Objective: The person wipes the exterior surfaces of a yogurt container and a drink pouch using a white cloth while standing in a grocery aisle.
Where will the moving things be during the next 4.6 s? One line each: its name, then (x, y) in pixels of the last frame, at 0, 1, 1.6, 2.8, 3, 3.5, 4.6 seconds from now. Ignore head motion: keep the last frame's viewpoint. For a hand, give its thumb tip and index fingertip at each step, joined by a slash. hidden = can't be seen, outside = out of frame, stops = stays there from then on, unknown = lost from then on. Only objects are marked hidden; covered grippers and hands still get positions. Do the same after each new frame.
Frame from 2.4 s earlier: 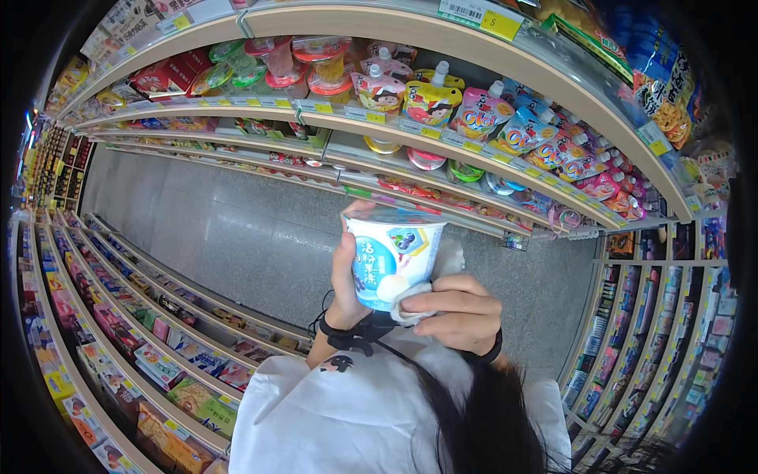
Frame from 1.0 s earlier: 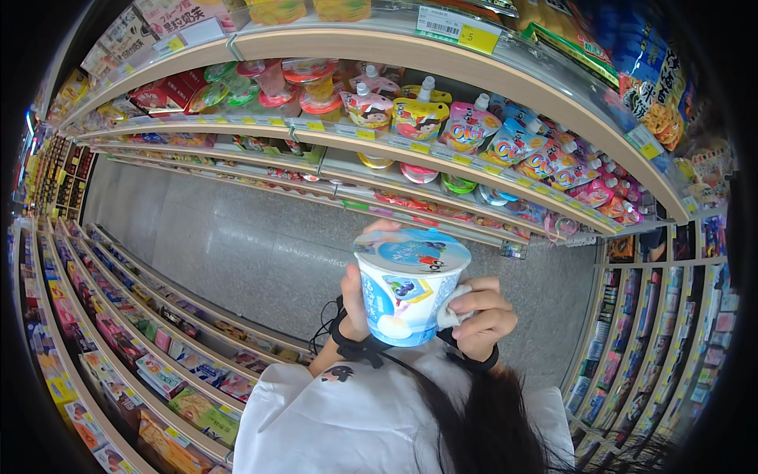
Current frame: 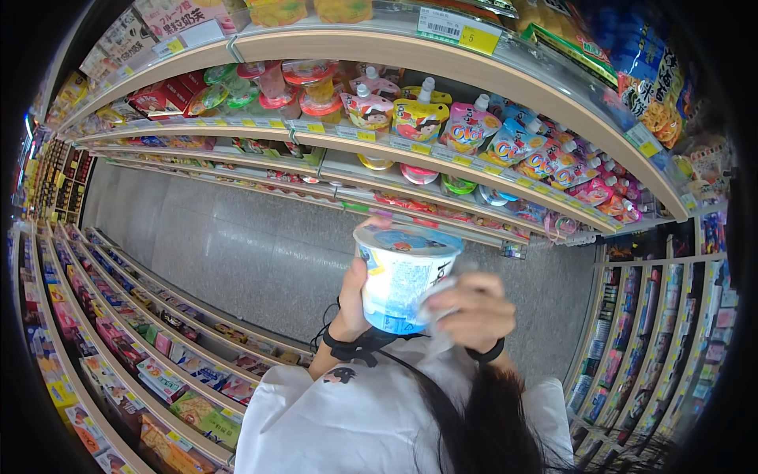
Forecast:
blue and white yogurt jelly cup: (404, 278) (403, 292) (404, 292) (377, 275) (390, 285) (364, 270) (378, 302)
white cloth: (437, 310) (439, 317) (431, 318) (396, 326) (428, 290) (402, 282) (429, 286)
left hand: (352, 259)/(386, 224) (333, 258)/(394, 233) (360, 293)/(386, 222) (335, 256)/(357, 222) (343, 263)/(364, 232) (317, 252)/(336, 224) (316, 279)/(368, 247)
right hand: (435, 315)/(438, 324) (435, 325)/(444, 330) (432, 331)/(433, 340) (407, 341)/(409, 343) (421, 309)/(426, 311) (397, 308)/(398, 309) (415, 307)/(424, 319)

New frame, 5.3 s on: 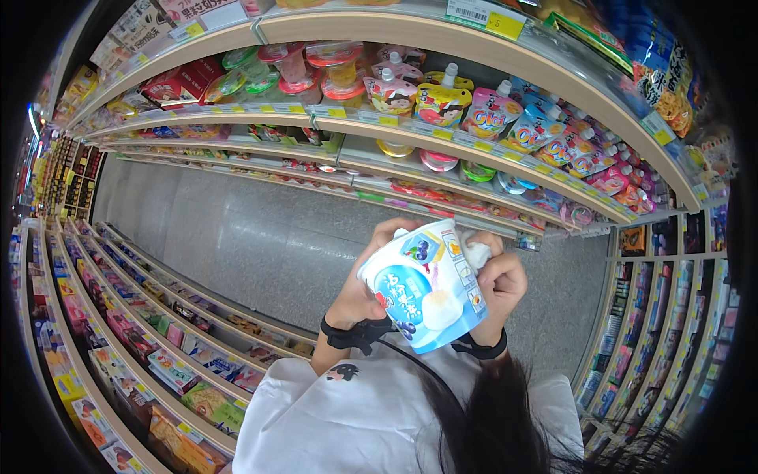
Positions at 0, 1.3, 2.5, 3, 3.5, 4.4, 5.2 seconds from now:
blue and white yogurt jelly cup: (424, 286) (382, 296) (390, 276) (337, 288) (357, 210) (347, 148) (349, 147)
white cloth: (476, 255) (427, 299) (445, 281) (421, 275) (396, 231) (373, 192) (368, 187)
left hand: (379, 297)/(400, 232) (370, 295)/(362, 251) (394, 289)/(374, 244) (378, 327)/(317, 261) (383, 262)/(322, 196) (353, 177)/(350, 154) (356, 161)/(355, 149)
right hand: (467, 266)/(477, 280) (435, 308)/(446, 312) (438, 299)/(445, 301) (428, 265)/(410, 258) (413, 228)/(411, 194) (369, 175)/(385, 155) (366, 159)/(381, 149)

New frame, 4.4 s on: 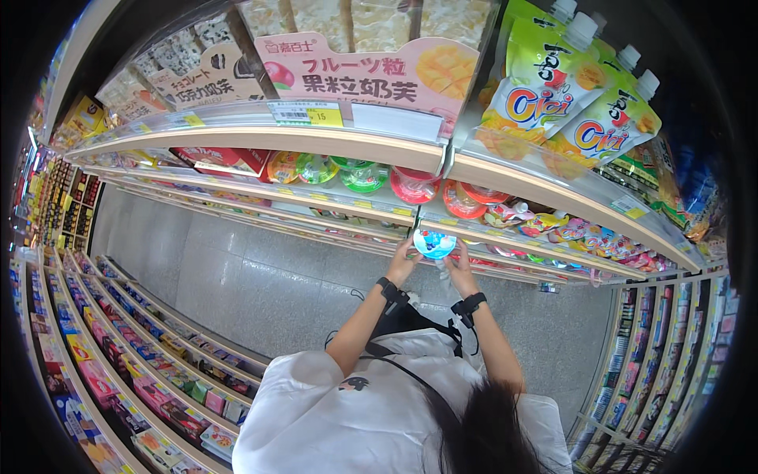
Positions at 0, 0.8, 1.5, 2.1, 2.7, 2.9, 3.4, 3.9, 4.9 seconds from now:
white cloth: (445, 275) (435, 266) (425, 267) (448, 316) (499, 377) (484, 402) (486, 400) (495, 334) (477, 282)
left hand: (421, 257)/(416, 232) (423, 240)/(417, 225) (417, 240)/(414, 231) (399, 245)/(397, 231) (415, 324)/(416, 325) (459, 308)/(462, 304) (451, 324)/(454, 320) (468, 301)/(467, 296) (483, 271)/(485, 262)
right hand: (442, 258)/(454, 238) (434, 239)/(445, 227) (427, 260)/(436, 237) (454, 310)/(452, 303) (510, 370)/(507, 366) (495, 399)/(494, 395) (494, 399)/(492, 395) (508, 321)/(505, 319) (496, 271)/(486, 269)

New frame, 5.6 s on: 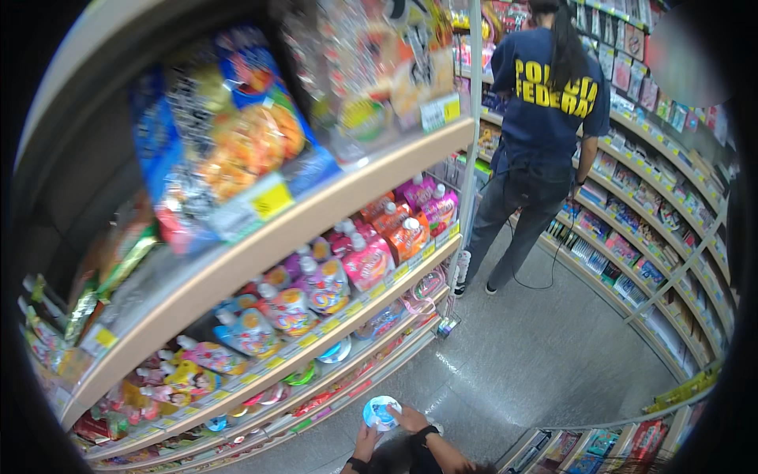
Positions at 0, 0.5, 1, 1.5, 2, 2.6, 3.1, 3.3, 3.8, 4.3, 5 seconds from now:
blue and white yogurt jelly cup: (381, 414) outside outside outside outside outside outside outside outside hidden outside
white cloth: (351, 441) outside hidden hidden outside outside outside outside outside outside outside
left hand: (373, 424)/(373, 416) outside/(237, 472) outside unknown
right hand: (388, 409)/(392, 406) outside unknown

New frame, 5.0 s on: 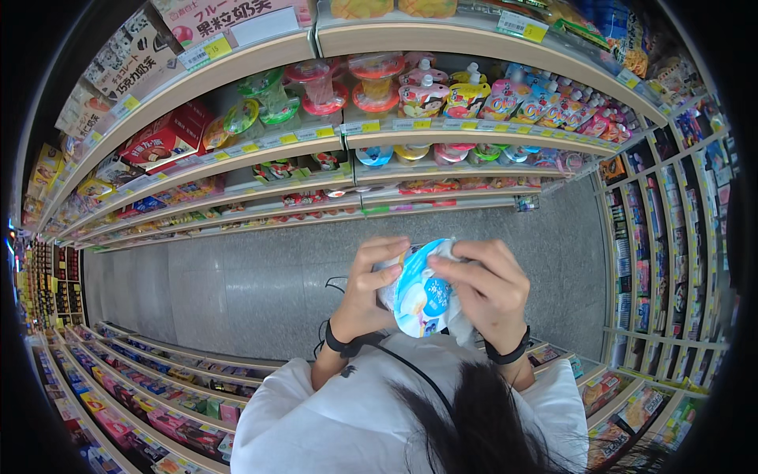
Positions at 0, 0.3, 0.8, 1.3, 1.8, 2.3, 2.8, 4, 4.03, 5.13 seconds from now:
blue and white yogurt jelly cup: (417, 288) (415, 279) (409, 278) (401, 264) (396, 262) (383, 271) (372, 274) (395, 279) (391, 279) (385, 279)
white cloth: (448, 263) (422, 302) (459, 272) (460, 261) (418, 287) (416, 300) (395, 312) (423, 275) (416, 276) (414, 290)
left hand: (426, 305)/(401, 269) (420, 303)/(392, 262) (416, 303)/(376, 250) (372, 262)/(361, 217) (371, 266)/(359, 226) (334, 254)/(364, 227) (316, 257)/(358, 227) (355, 268)/(378, 225) (350, 267)/(376, 224) (325, 272)/(364, 220)
right hand: (449, 283)/(436, 266) (433, 313)/(420, 304) (460, 267)/(460, 251) (456, 259)/(467, 241) (413, 306)/(406, 295) (408, 320)/(399, 314) (401, 316)/(394, 311) (430, 282)/(426, 273) (425, 285)/(420, 278) (416, 288)/(416, 280)

